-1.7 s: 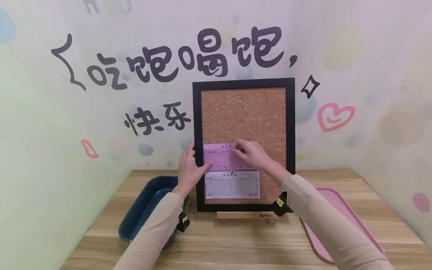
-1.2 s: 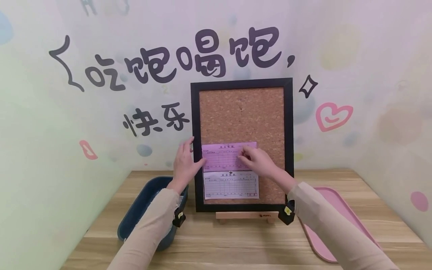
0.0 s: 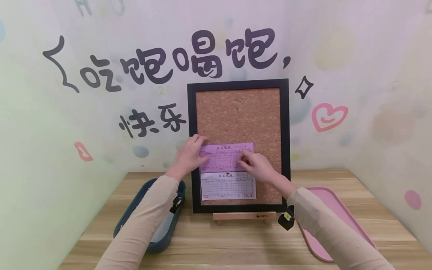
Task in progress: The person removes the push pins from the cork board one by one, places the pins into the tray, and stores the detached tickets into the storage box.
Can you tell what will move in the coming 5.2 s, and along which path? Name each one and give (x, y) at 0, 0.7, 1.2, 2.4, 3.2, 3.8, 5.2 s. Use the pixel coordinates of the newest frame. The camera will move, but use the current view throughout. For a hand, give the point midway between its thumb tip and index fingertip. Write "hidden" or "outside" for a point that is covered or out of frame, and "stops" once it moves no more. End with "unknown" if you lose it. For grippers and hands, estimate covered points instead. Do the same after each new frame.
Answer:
pink paper ticket: (227, 157) (227, 158) (227, 158) (227, 159) (212, 151) (191, 162) (160, 199)
small dark push pin: hidden hidden hidden hidden (254, 170) (274, 182) (312, 220)
left hand: (209, 148) (209, 150) (209, 153) (201, 150) (184, 154) (162, 170) (135, 211)
right hand: (238, 163) (237, 164) (237, 163) (237, 164) (254, 172) (274, 185) (312, 220)

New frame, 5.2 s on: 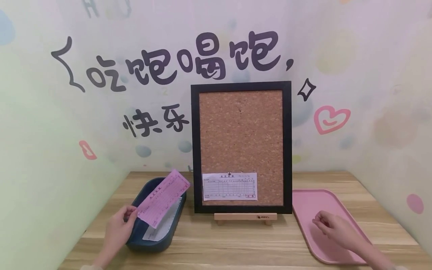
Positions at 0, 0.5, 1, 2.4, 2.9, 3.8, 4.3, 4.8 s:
pink paper ticket: (163, 198) (158, 202) (162, 206) (164, 212) (164, 214) (162, 210) stops
left hand: (137, 209) (139, 212) (142, 214) (147, 227) (151, 218) (194, 179) (199, 172) (200, 172)
right hand: (313, 222) (315, 227) (313, 230) (313, 229) (314, 228) (275, 181) (250, 174) (239, 174)

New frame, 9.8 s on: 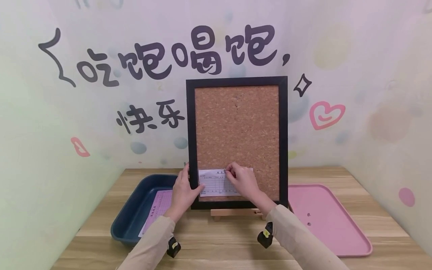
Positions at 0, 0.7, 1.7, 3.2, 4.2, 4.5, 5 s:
small dark push pin: (226, 170) (227, 170) (235, 173) (238, 176) stops
left hand: (197, 174) (196, 174) (196, 173) (207, 174) (209, 179) (209, 180) (206, 176)
right hand: (226, 172) (226, 172) (233, 177) (238, 179) stops

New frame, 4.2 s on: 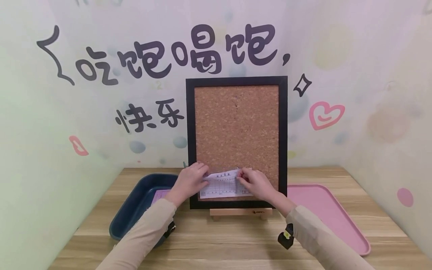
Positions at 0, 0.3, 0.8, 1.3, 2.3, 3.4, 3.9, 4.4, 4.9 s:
white paper ticket: (225, 184) (226, 184) (225, 183) (226, 183) (215, 179) (158, 184) (148, 192) (149, 197) (158, 204)
small dark push pin: (237, 177) (236, 177) (237, 177) (238, 177) (247, 177) (280, 187) (289, 195) (298, 202) (304, 213)
left hand: (208, 178) (208, 180) (206, 176) (203, 175) (190, 172) (130, 188) (121, 199) (125, 205) (138, 212)
right hand: (237, 179) (237, 179) (237, 179) (238, 179) (247, 180) (279, 189) (290, 197) (298, 204) (304, 213)

